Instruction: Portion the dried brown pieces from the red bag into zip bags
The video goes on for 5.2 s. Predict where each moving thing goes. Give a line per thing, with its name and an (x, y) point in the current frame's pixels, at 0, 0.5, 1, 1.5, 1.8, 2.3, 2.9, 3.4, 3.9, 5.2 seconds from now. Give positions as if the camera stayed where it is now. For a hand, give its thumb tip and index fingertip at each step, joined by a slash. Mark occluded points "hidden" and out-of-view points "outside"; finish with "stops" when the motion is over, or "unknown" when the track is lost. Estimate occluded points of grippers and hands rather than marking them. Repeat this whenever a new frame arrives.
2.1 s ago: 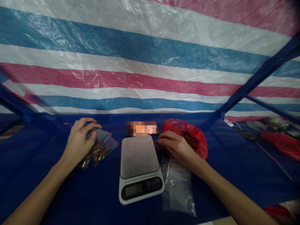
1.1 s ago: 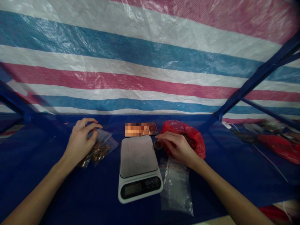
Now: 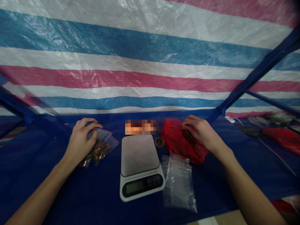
right hand: (184, 125)/(182, 129) (159, 142)/(156, 143) (162, 140)/(159, 142) (186, 135)/(182, 135) (186, 133)/(183, 136) (186, 126)/(182, 128) (159, 142)/(157, 144) (160, 140)/(154, 141) (160, 136)/(157, 135) (171, 133)/(166, 134)

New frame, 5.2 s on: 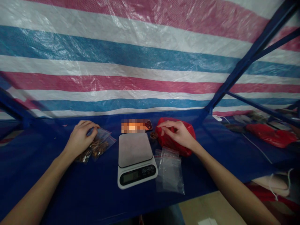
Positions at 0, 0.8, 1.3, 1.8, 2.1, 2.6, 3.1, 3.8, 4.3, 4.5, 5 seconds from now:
small clear plastic cup: (153, 136) (153, 136) (154, 134) (139, 142) stops
right hand: (162, 128)/(158, 129) (163, 181)/(156, 184) (154, 138)/(149, 123) (139, 146)/(133, 129) (167, 155)/(164, 151) (169, 156)/(162, 145) (164, 156)/(161, 150) (159, 154)/(158, 154) (157, 147)/(157, 150) (158, 147)/(156, 148) (161, 149)/(160, 148)

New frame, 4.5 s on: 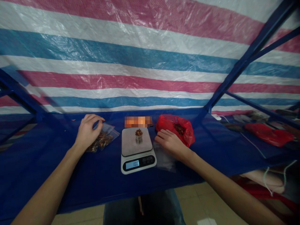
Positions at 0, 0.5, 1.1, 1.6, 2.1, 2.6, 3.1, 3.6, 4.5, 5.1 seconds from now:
small clear plastic cup: (139, 136) (139, 136) (139, 136) (139, 136) (139, 136) (139, 136) (139, 136) (139, 136) (134, 130) (131, 130)
clear zip bag: hidden (163, 153) (145, 109) (130, 102) (133, 100) hidden hidden hidden (126, 133) (125, 133)
left hand: (102, 121)/(105, 122) (104, 122)/(107, 124) (137, 105)/(138, 106) (138, 94)/(128, 98) (133, 102)/(139, 103) (130, 103)/(136, 102) (128, 105)/(133, 105) (126, 126)/(131, 125) (126, 131)/(131, 126) (125, 131)/(129, 127)
right hand: (158, 141)/(156, 142) (160, 143)/(159, 142) (144, 98)/(144, 102) (135, 94)/(136, 95) (137, 96)/(134, 97) (130, 110)/(128, 106) (127, 122)/(120, 107) (140, 144)/(140, 129) (133, 136)/(132, 129) (130, 136)/(133, 130)

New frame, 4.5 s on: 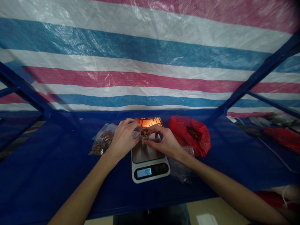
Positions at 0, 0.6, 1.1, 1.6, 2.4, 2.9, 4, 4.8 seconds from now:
small clear plastic cup: (146, 134) (143, 135) (142, 135) (150, 133) (171, 119) (165, 133) stops
clear zip bag: (136, 137) (135, 136) (136, 139) (140, 140) (134, 133) (129, 135) (159, 97) (151, 101)
left hand: (136, 134)/(141, 129) (135, 134)/(139, 130) (137, 135)/(142, 132) (142, 137)/(146, 134) (138, 125)/(133, 127) (135, 119)/(130, 126) (150, 83)/(150, 90) (147, 90)/(147, 95)
right hand: (145, 141)/(144, 134) (142, 141)/(145, 135) (142, 139)/(141, 132) (150, 139)/(151, 129) (174, 119)/(169, 113) (165, 137)/(166, 139) (165, 82)/(165, 94) (157, 91)/(156, 98)

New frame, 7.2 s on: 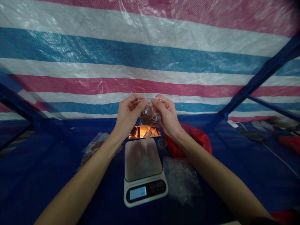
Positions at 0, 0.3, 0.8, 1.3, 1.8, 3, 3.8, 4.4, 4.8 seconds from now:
clear zip bag: (150, 112) (150, 114) (150, 116) (146, 114) (148, 114) (107, 149) stops
left hand: (150, 100)/(146, 103) (151, 101)/(146, 103) (151, 103)/(147, 107) (145, 100)/(143, 103) (154, 100)/(146, 103) (99, 136)/(100, 132) (101, 133)/(104, 134) stops
right hand: (152, 98)/(154, 108) (150, 100)/(151, 107) (148, 102)/(152, 109) (149, 103)/(154, 108) (152, 99)/(155, 107) (189, 134)/(188, 137) (186, 138)/(183, 140) (171, 138)/(169, 141) (164, 142)/(162, 145)

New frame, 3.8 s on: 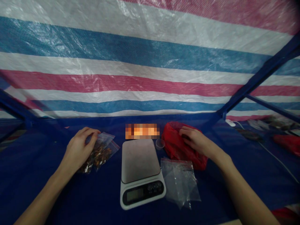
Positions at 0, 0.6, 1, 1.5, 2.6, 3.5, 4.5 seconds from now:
right hand: (184, 138)/(181, 140) (169, 138)/(167, 141) (162, 142)/(160, 145) (161, 144)/(157, 146) (170, 138)/(166, 138) (183, 135)/(178, 138) (173, 130)/(170, 131)

